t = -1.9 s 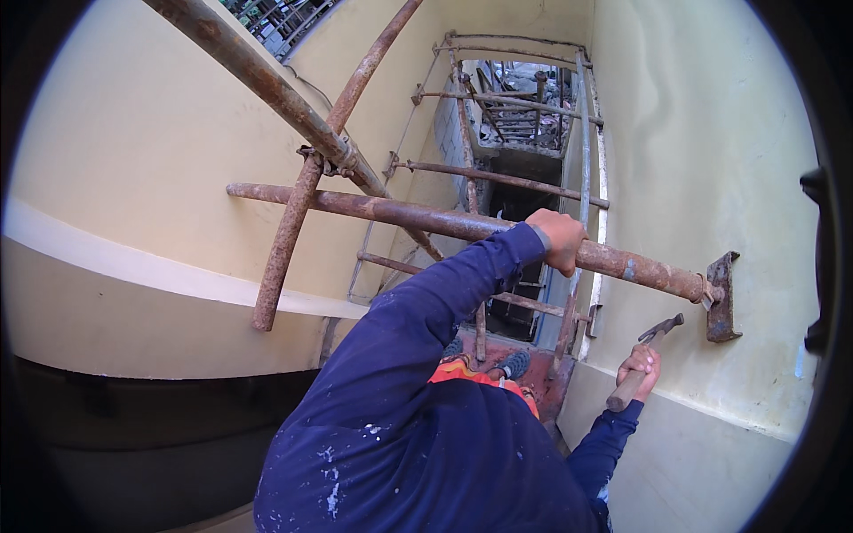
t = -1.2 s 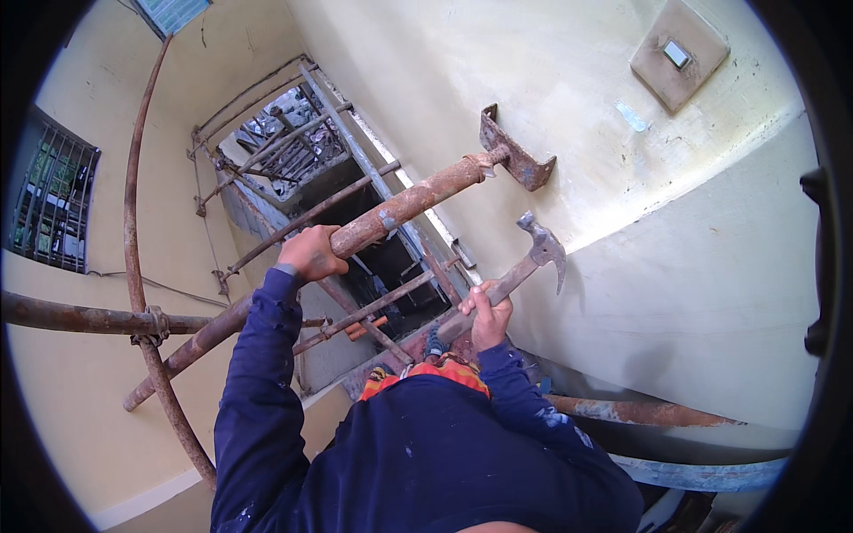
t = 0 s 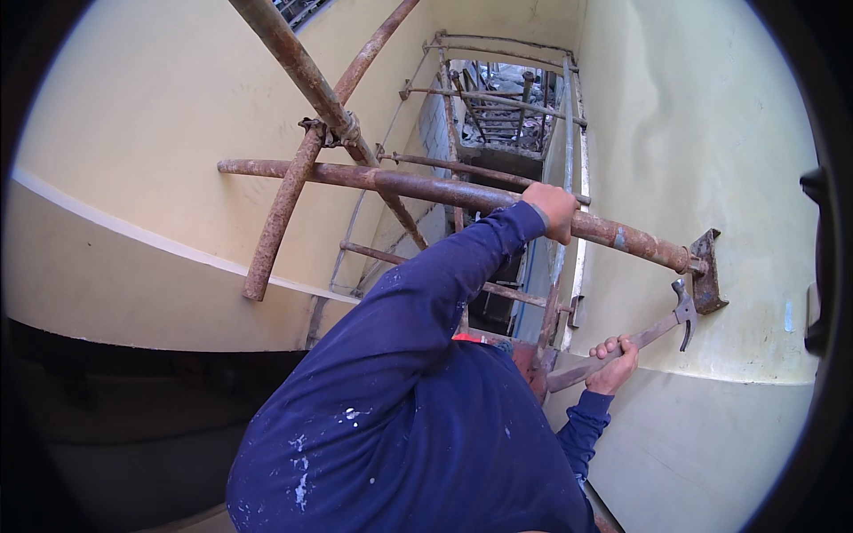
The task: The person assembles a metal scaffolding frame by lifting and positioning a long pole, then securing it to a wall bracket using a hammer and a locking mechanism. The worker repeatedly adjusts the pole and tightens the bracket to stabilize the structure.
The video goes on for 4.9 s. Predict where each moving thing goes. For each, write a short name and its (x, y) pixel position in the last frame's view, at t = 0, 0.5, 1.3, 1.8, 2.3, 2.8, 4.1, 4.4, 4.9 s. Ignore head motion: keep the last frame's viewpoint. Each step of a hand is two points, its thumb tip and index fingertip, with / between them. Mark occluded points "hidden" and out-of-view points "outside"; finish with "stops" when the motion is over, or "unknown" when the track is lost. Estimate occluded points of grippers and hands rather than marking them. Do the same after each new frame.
claw hammer with wooden handle: (642, 338) (653, 351) (653, 302) (661, 338) (613, 352) (610, 338) (637, 321) (646, 312) (626, 326)
rusty steel pole with U-head screw jack: (473, 196) (485, 196) (550, 206) (543, 208) (540, 206) (540, 208) (477, 199) (474, 197) (459, 192)
left hand: (561, 236)/(566, 216) (561, 233)/(563, 213) (555, 232)/(560, 207) (554, 231)/(560, 205) (554, 231)/(559, 207) (502, 215)/(502, 194) (514, 222)/(512, 204) stops
right hand: (631, 335)/(624, 339) (630, 338)/(622, 345) (632, 303)/(628, 308) (640, 314)/(635, 319) (606, 350)/(601, 352) (604, 329)/(604, 338) (631, 319)/(632, 321) (636, 311)/(636, 315) (613, 328)/(614, 331)

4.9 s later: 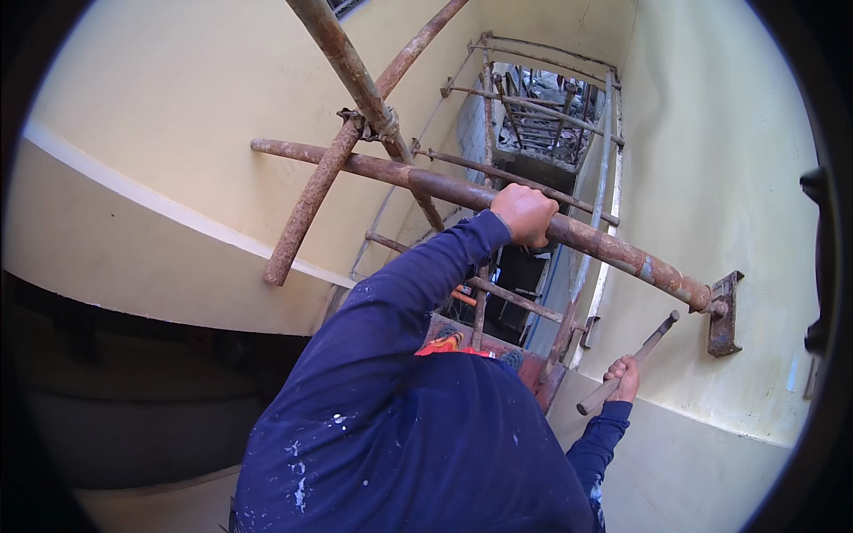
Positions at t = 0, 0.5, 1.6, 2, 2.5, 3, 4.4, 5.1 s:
claw hammer with wooden handle: (637, 357) (496, 324) (343, 205) (531, 356) (640, 393) (669, 357) (696, 355) (691, 338)
rusty steel pole with U-head screw jack: (493, 201) (475, 197) (422, 186) (493, 207) (569, 223) (578, 230) (510, 206) (571, 225)
left hand: (540, 239)/(542, 218) (538, 239)/(542, 220) (499, 221)/(500, 213) (483, 219)/(483, 199) (584, 251)/(588, 227) stops
right hand: (624, 356)/(625, 360) (483, 324)/(483, 324) (348, 244)/(353, 242) (517, 363)/(517, 370) (619, 387)/(619, 390) (649, 348)/(653, 355) (678, 352)/(688, 356) (678, 351)/(683, 358)

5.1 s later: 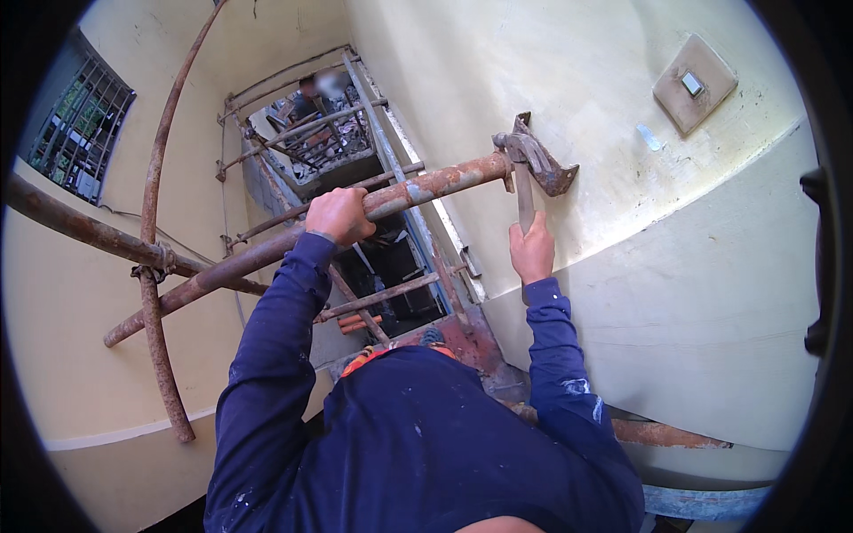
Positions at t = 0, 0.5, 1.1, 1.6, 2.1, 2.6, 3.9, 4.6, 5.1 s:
claw hammer with wooden handle: (525, 200) (551, 183) (542, 167) (569, 176) (546, 182) (560, 152) (478, 263) (501, 252) (484, 272)
rusty steel pole with U-head screw jack: (339, 216) (339, 216) (328, 222) (317, 228) (317, 231) (305, 234) (311, 228) (305, 233) (300, 239)
left hand: (367, 224)/(362, 204) (365, 228)/(361, 207) (369, 229)/(366, 209) (351, 232)/(347, 205) (287, 250)/(279, 239) (286, 250)/(281, 239) (284, 249)/(279, 235) (283, 254)/(277, 239) (284, 256)/(279, 243)
right hand: (523, 220)/(534, 221) (530, 209)/(547, 202) (542, 197)/(557, 193) (548, 195)/(551, 194) (546, 190)/(567, 191) (549, 166)/(569, 177) (472, 258)/(476, 271) (488, 251)/(493, 264) (484, 267)/(486, 278)

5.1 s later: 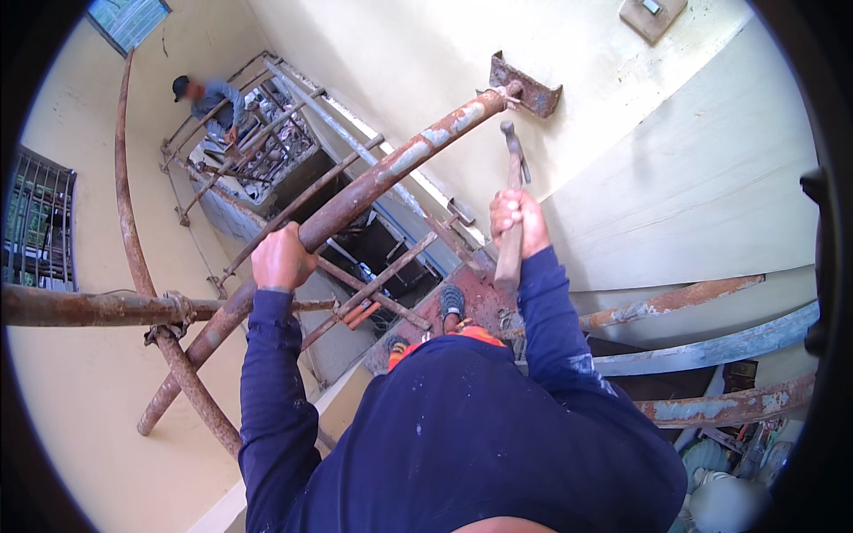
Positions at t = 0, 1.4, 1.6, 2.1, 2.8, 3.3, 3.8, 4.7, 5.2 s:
claw hammer with wooden handle: (513, 197) (528, 228) (525, 203) (477, 187) (495, 174) (507, 187) (495, 170) (530, 192) (505, 158)
right hand: (511, 193)/(517, 202) (522, 206)/(530, 214) (520, 194)/(527, 204) (470, 185)/(472, 194) (482, 174)/(482, 184) (482, 173)/(481, 178) (478, 173)/(485, 171) (501, 183)/(510, 181) (504, 176)/(512, 170)

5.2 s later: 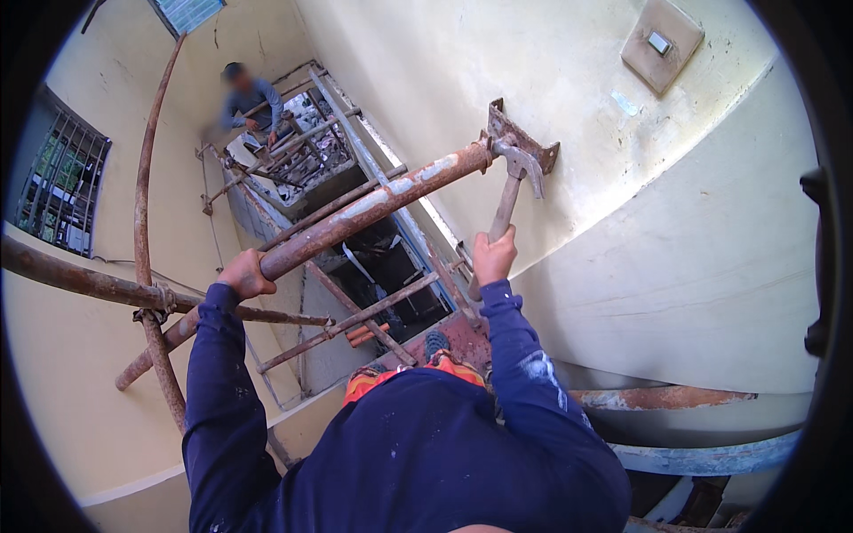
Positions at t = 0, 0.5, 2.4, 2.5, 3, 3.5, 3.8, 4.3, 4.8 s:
claw hammer with wooden handle: (504, 213) (548, 249) (458, 374) stops
rusty steel pole with U-head screw jack: (304, 245) (285, 257) hidden hidden hidden hidden hidden hidden hidden
silver combination wrench: hidden hidden (522, 375) (522, 375) (522, 375) (522, 375) (523, 372) (512, 372) (507, 360)
left hand: (271, 285)/(267, 271) (283, 277)/(269, 259) (378, 398)/(371, 399) (385, 403)/(379, 403) (383, 404)/(379, 404) (382, 409)/(378, 410) (379, 402)/(374, 403) (358, 401)/(354, 401) (318, 356)/(316, 354)
right hand: (491, 235)/(501, 229) (517, 263)/(527, 254) (443, 393)/(445, 400) (444, 389)/(450, 394) (479, 369)/(481, 374) (515, 383)/(519, 391) (512, 376)/(512, 382) (497, 370)/(495, 378) (489, 365)/(491, 370)

